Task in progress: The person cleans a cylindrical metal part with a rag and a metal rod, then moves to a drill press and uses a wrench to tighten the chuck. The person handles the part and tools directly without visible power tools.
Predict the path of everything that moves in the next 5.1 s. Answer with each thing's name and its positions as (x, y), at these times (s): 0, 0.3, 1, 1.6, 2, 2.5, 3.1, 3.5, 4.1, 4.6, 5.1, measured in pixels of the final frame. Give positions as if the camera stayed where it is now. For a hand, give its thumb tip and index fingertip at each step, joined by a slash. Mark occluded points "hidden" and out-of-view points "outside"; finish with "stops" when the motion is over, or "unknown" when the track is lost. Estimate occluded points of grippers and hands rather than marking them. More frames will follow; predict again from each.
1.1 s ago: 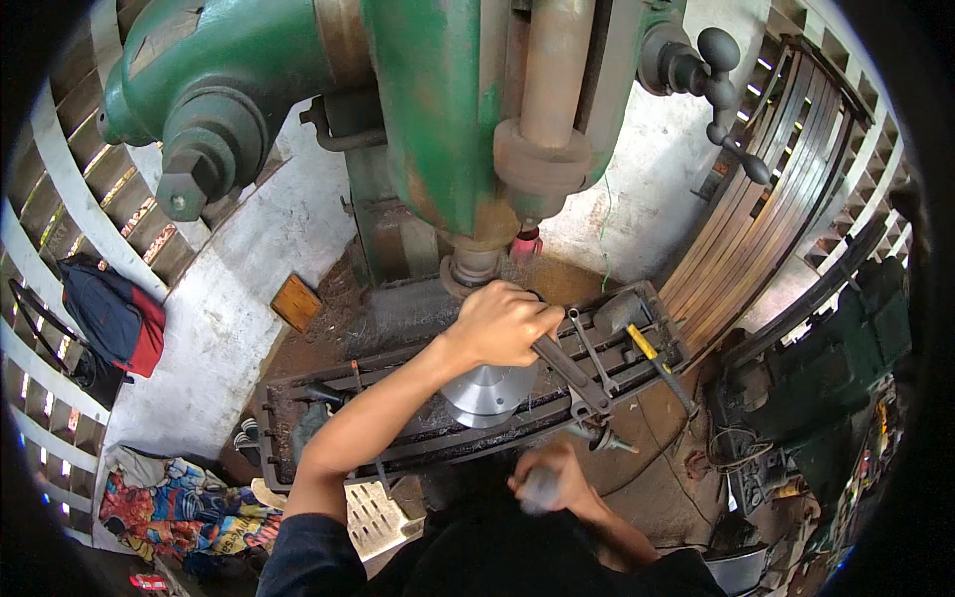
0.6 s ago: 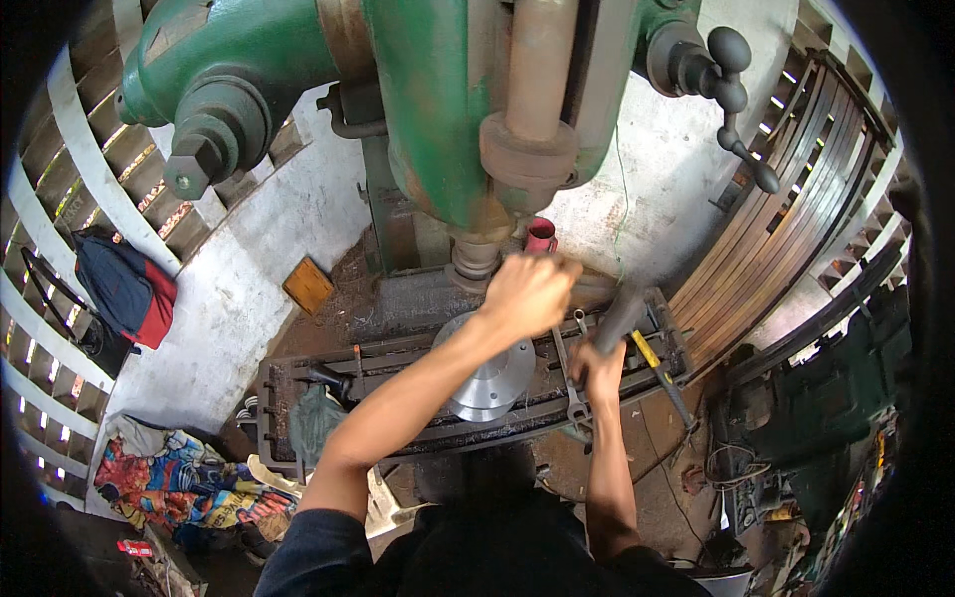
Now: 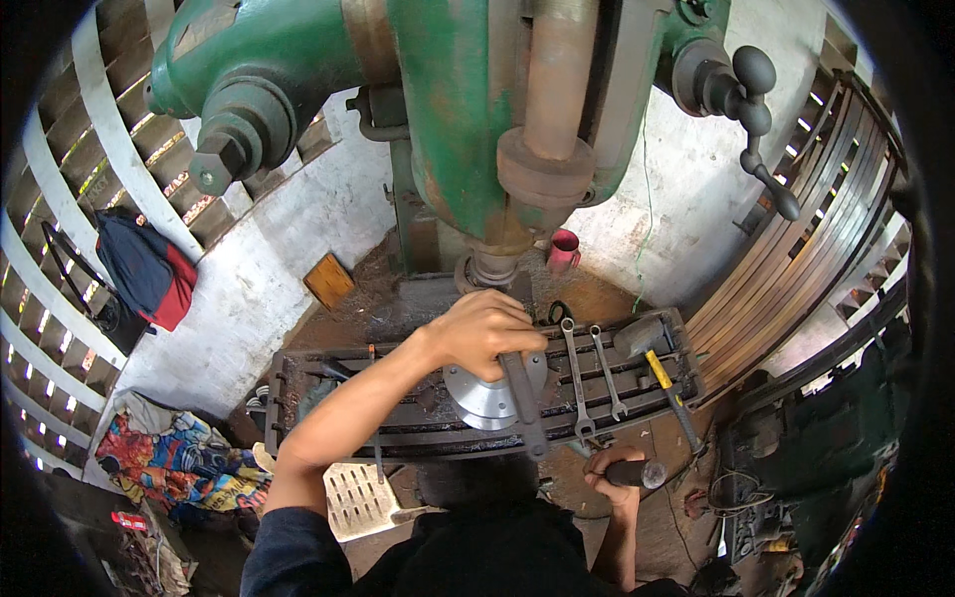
dark steel hook wrench: (519, 388) (459, 382) (551, 381) (600, 295) (571, 370) (571, 360) (598, 332) (602, 289) (587, 356) (521, 443) (454, 486)
thick cylindrical metal rod: (630, 473) (555, 516) (523, 442) (642, 336) (577, 458) (504, 498) (618, 384) (635, 342) (619, 406) (597, 431) (590, 420)
left hand: (506, 366)/(535, 347) (479, 364)/(502, 348) (525, 354)/(547, 339) (564, 316)/(575, 298) (542, 359)/(559, 338) (538, 352)/(552, 332) (567, 322)/(571, 308) (569, 302)/(569, 287) (557, 354)/(570, 330) (487, 431)/(508, 408) (438, 489)/(454, 471)
right hand: (584, 479)/(593, 475) (525, 522)/(534, 511) (489, 464)/(501, 459) (603, 355)/(607, 366) (556, 463)/(567, 453) (506, 509)/(505, 480) (571, 400)/(579, 406) (593, 357)/(598, 365) (590, 416)/(596, 411) (585, 457)/(591, 458) (579, 449)/(589, 443)

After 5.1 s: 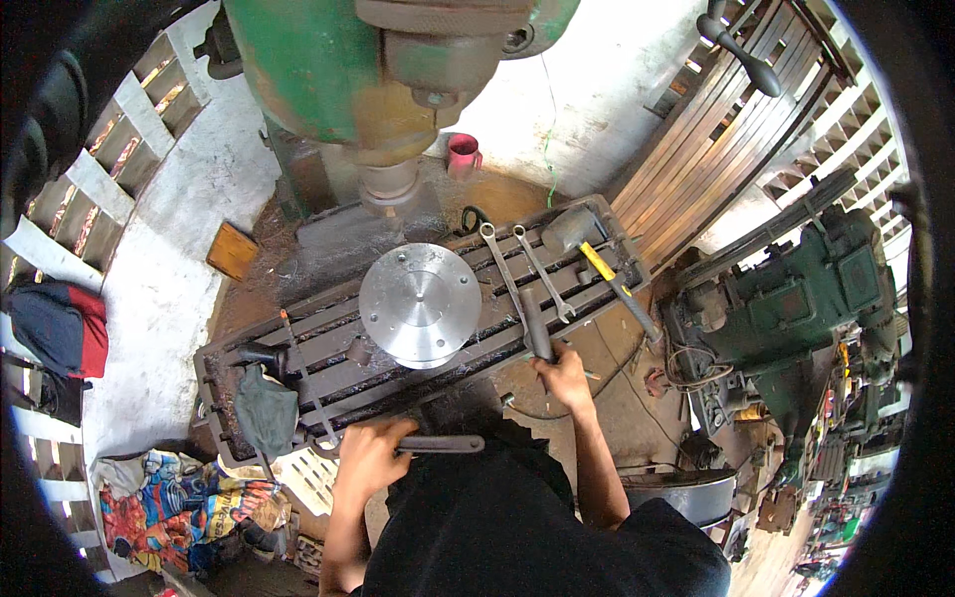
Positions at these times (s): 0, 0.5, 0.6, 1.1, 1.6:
dark steel hook wrench: (418, 443) (450, 437) (455, 439) (446, 427) (535, 317)
thick cylindrical metal rod: (537, 328) (551, 284) (551, 280) (522, 291) (522, 291)
left hand: (403, 451)/(412, 427) (443, 442)/(444, 424) (448, 444)/(449, 428) (430, 436)/(436, 411) (373, 360)/(346, 304)
right hand: (534, 362)/(542, 353) (560, 316)/(568, 295) (559, 311)/(568, 287) (535, 331)/(535, 312) (542, 348)/(545, 330)

